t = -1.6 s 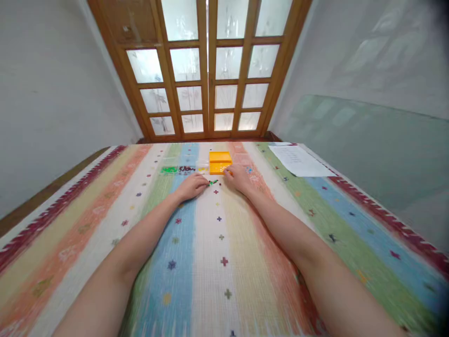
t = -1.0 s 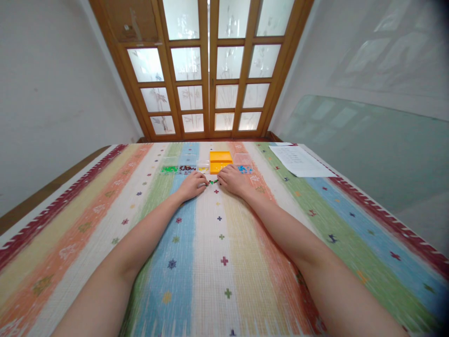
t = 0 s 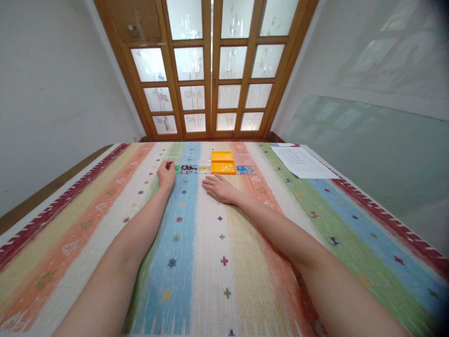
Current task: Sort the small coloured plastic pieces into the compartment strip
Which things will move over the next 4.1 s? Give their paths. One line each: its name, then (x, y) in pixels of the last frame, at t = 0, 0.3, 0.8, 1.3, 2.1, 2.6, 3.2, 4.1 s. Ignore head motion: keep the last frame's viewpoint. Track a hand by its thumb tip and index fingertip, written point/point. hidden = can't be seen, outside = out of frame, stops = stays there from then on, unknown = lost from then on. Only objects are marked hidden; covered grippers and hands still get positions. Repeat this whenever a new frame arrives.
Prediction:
left hand: (172, 165)/(174, 163) (167, 166)/(169, 163) (169, 168)/(170, 162) (188, 170)/(193, 170) (207, 186)/(213, 183) stops
right hand: (207, 192)/(201, 187) (207, 191)/(201, 187) (223, 172)/(218, 167) (236, 164)/(233, 160) (242, 163)/(238, 164) (232, 166)/(229, 169) stops

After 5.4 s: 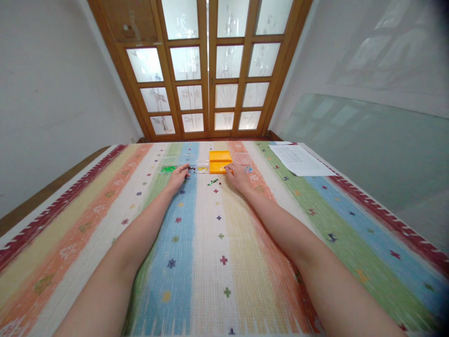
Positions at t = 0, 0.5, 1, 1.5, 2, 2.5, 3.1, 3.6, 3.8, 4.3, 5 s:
small dark red bead: (220, 183) (220, 183) (220, 183) (220, 183) (220, 183) (220, 183) (220, 183) (220, 182) (219, 182) (220, 180) (212, 173)
small green plastic piece: (211, 183) (211, 183) (211, 183) (212, 185) (211, 186) (210, 185) (209, 184) (207, 184) (207, 184) (195, 175) (172, 169)
left hand: (187, 170)/(189, 165) (208, 186)/(212, 186) (210, 190)/(216, 192) (211, 190)/(217, 192) (211, 190)/(213, 191) (210, 188)/(211, 189) (208, 189)/(210, 190) (204, 188)/(209, 189) (205, 189)/(209, 189) (195, 179)/(197, 178) (171, 170)/(173, 169)
right hand: (227, 169)/(224, 170) (224, 170)/(221, 172) (223, 171)/(222, 174) (224, 171)/(222, 174) (224, 172)/(222, 174) (224, 172)/(222, 175) (222, 179)/(222, 182) (221, 183)/(220, 184) (221, 183)/(221, 184) (222, 181)/(221, 182) (213, 177)/(213, 178)

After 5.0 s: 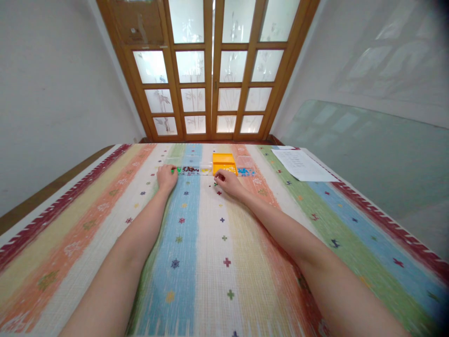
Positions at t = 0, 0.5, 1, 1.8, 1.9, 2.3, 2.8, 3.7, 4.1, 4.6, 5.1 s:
small dark red bead: (216, 175) (197, 167) hidden hidden hidden hidden hidden hidden hidden hidden hidden
small green plastic piece: hidden hidden hidden (214, 184) (214, 184) (215, 183) (210, 179) (171, 170) (170, 170) hidden hidden
small dark red bead: hidden hidden hidden hidden hidden (219, 184) (220, 183) (217, 187) (217, 188) (208, 179) (196, 167)
left hand: (175, 170)/(176, 170) (181, 172)/(183, 173) (187, 174)/(190, 175) (211, 190)/(216, 187) (212, 189)/(216, 187) (216, 185)/(216, 186) (210, 182)/(210, 183) (171, 171)/(171, 172) stops
right hand: (217, 179)/(216, 180) (198, 168)/(198, 167) (215, 172)/(213, 171) (222, 186)/(218, 186) (222, 186)/(219, 186) (221, 187)/(219, 188) (222, 185)/(220, 187) (217, 193)/(218, 192) (220, 193)/(218, 192) (209, 182)/(208, 182) (196, 168)/(197, 169)

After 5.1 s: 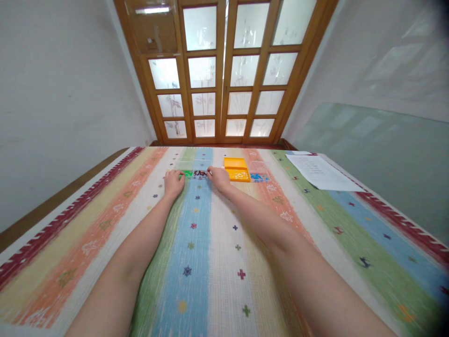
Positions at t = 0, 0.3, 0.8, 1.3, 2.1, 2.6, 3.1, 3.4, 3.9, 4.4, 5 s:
small dark red bead: hidden hidden (222, 190) (216, 185) (206, 170) hidden hidden hidden hidden hidden hidden
left hand: (183, 176)/(184, 175) (188, 177)/(190, 177) (205, 187)/(207, 187) (200, 186)/(203, 186) (201, 186)/(204, 186) (202, 186)/(205, 184) (204, 185)/(205, 186) (205, 184)/(206, 184) (201, 175)/(202, 174) (215, 181)/(216, 181) (223, 192)/(228, 192)
right hand: (208, 172)/(209, 173) (220, 176)/(219, 177) (225, 192)/(222, 192) (216, 187)/(217, 188) (208, 171)/(205, 171) (223, 179)/(219, 179) (236, 185)/(233, 186) (236, 186)/(234, 188) (235, 187)/(234, 188) (231, 191)/(228, 190) (233, 187)/(232, 191)

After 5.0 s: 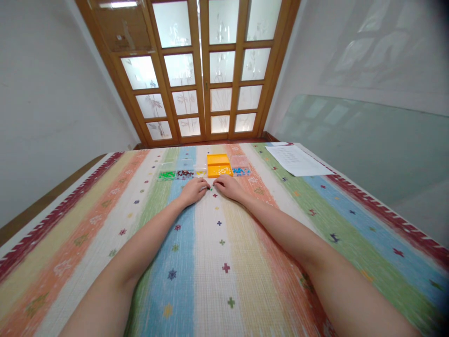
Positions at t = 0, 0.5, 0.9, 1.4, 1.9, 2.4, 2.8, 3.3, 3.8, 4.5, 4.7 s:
small green plastic piece: (209, 187) (206, 188) (204, 188) (185, 174) (182, 171) hidden hidden hidden hidden hidden hidden
small dark red bead: hidden hidden hidden (206, 191) (206, 191) (206, 190) (204, 187) (205, 189) (187, 174) (179, 171) hidden
left hand: (207, 190)/(212, 189) (205, 190)/(208, 190) (203, 189)/(205, 190) (185, 174)/(187, 173) (182, 173)/(183, 173) (205, 190)/(207, 190) (203, 187)/(204, 188) (205, 191)/(206, 192) (186, 175)/(188, 176) (179, 173)/(181, 173) (198, 183)/(200, 183)

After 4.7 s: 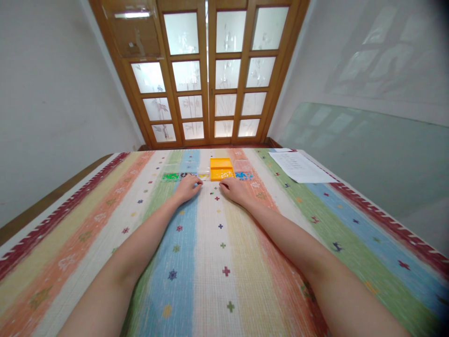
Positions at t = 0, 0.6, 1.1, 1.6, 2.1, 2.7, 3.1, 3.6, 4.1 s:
small green plastic piece: (211, 194) (212, 193) (207, 189) (192, 177) (181, 174) (180, 175) hidden hidden hidden
left hand: (201, 186)/(203, 186) (213, 196)/(215, 197) (207, 192)/(209, 192) (191, 180)/(194, 180) (182, 176)/(183, 175) (180, 177)/(182, 177) (185, 178)/(188, 178) (204, 190)/(207, 190) (203, 190)/(206, 190)
right hand: (221, 186)/(221, 189) (222, 185)/(221, 188) (222, 185)/(221, 188) (223, 186)/(221, 189) (223, 186)/(221, 189) (222, 186)/(221, 190) (222, 187)/(221, 190) (222, 186)/(220, 189) (214, 195)/(211, 193)

